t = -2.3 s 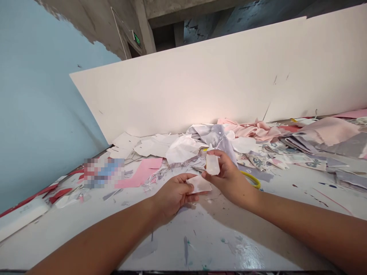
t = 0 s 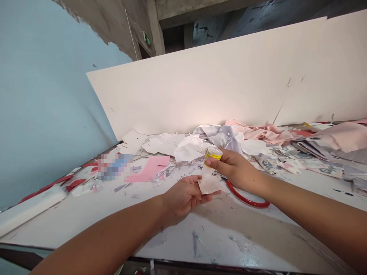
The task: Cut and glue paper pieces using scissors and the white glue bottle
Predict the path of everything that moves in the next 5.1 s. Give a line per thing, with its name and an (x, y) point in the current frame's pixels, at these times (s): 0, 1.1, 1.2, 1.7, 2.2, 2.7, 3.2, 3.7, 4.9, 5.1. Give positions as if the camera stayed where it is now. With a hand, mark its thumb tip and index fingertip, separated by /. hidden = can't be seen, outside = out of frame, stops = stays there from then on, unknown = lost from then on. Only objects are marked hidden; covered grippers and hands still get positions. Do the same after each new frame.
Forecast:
white glue bottle with yellow label: (212, 159) (212, 159) (212, 159) (212, 158) (213, 160) (213, 162) (219, 160) (226, 156) stops
right hand: (205, 159)/(217, 168) (205, 160)/(214, 169) (205, 160)/(214, 168) (205, 160)/(216, 167) (205, 161)/(215, 170) (204, 163)/(212, 172) (211, 158)/(219, 167) (217, 153)/(231, 163) (218, 155)/(227, 160) (217, 157)/(228, 162)

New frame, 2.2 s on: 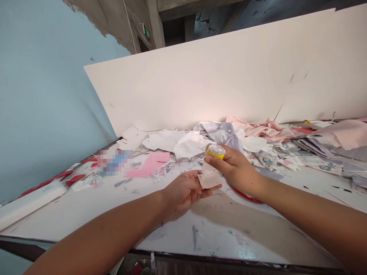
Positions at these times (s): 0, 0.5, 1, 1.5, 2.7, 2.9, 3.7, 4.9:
white glue bottle with yellow label: (214, 155) (214, 157) (221, 155) (228, 151) (231, 149) (230, 151) (229, 151) (269, 153)
left hand: (202, 194)/(213, 176) (202, 194)/(213, 177) (201, 192)/(212, 171) (200, 193)/(214, 171) (206, 194)/(216, 173) (209, 193)/(217, 174) (211, 192)/(218, 176) (206, 192)/(214, 173)
right hand: (206, 156)/(216, 166) (205, 159)/(213, 168) (212, 154)/(220, 163) (219, 149)/(233, 159) (219, 151)/(228, 156) (219, 153)/(229, 158) (219, 153)/(231, 158) (259, 160)/(261, 157)

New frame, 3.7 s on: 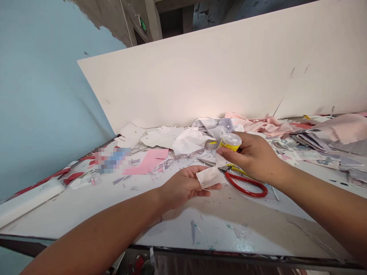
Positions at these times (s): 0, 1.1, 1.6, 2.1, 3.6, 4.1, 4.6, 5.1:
white glue bottle with yellow label: (228, 146) (268, 148) (272, 154) (277, 161) stops
small white paper piece: (209, 177) (206, 174) (206, 172) (207, 173) (197, 165) (196, 170) (196, 171) (187, 181)
left hand: (209, 188)/(216, 172) (204, 187)/(213, 169) (201, 187)/(212, 167) (199, 187)/(211, 167) (188, 165)/(194, 162) (189, 164)/(194, 165) (190, 162)/(192, 170) (192, 171)/(188, 175)
right hand: (217, 149)/(230, 154) (258, 156)/(260, 152) unknown

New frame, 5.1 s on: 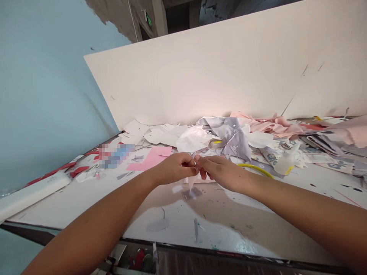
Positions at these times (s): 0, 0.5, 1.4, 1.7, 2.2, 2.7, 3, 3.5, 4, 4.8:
small white paper piece: (192, 179) (190, 175) (195, 168) (195, 168) (195, 170) stops
left hand: (197, 170)/(193, 173) (189, 170)/(188, 172) (190, 166)/(188, 169) (190, 168)/(187, 169) (189, 170)/(187, 170) (190, 172)/(188, 171) (190, 170)/(189, 170) stops
right hand: (195, 156)/(203, 177) (204, 158)/(205, 163) (204, 165)/(207, 169) (204, 167)/(207, 171) (203, 170)/(206, 173) (205, 172)/(208, 175) (205, 171)/(208, 174) (206, 169)/(208, 173) (205, 170)/(206, 173) (205, 169)/(204, 171)

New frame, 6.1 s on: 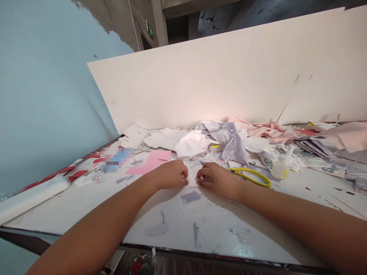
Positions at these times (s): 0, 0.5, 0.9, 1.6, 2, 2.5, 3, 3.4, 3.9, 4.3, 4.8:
left hand: (188, 182)/(186, 182) (189, 182)/(189, 183) (190, 181)/(187, 183) (190, 181)/(187, 183) (187, 183)/(186, 182) (186, 183)/(186, 183) (183, 182)/(186, 188) (184, 187)/(185, 192) (186, 187)/(188, 192) (186, 187)/(186, 192) (185, 178)/(190, 179)
right hand: (200, 180)/(199, 182) (200, 180)/(199, 182) (197, 181)/(199, 181) (198, 180)/(200, 181) (199, 182)/(200, 180) (201, 178)/(200, 181) (207, 180)/(202, 185) (207, 183)/(204, 189) (206, 185)/(203, 191) (207, 185)/(204, 189) (213, 176)/(202, 172)

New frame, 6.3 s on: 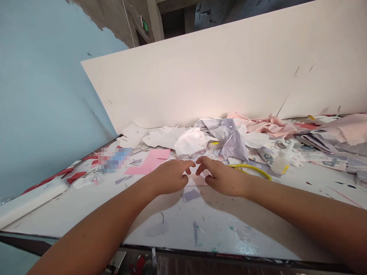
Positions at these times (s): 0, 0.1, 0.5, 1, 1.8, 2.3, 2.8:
scissors with red and yellow handles: (241, 170) (241, 170) (241, 170) (241, 170) (237, 174) (247, 170) (223, 161)
left hand: (184, 177)/(196, 172) (185, 179)/(197, 175) (188, 177)/(194, 176) (183, 170)/(188, 167) (189, 176)/(196, 168) (190, 177)/(192, 160) (190, 184)/(193, 162)
right hand: (210, 178)/(197, 167) (210, 178)/(198, 169) (209, 178)/(197, 167) (209, 176)/(196, 162) (245, 180)/(243, 174) (254, 175)/(252, 163) (220, 167)/(224, 164)

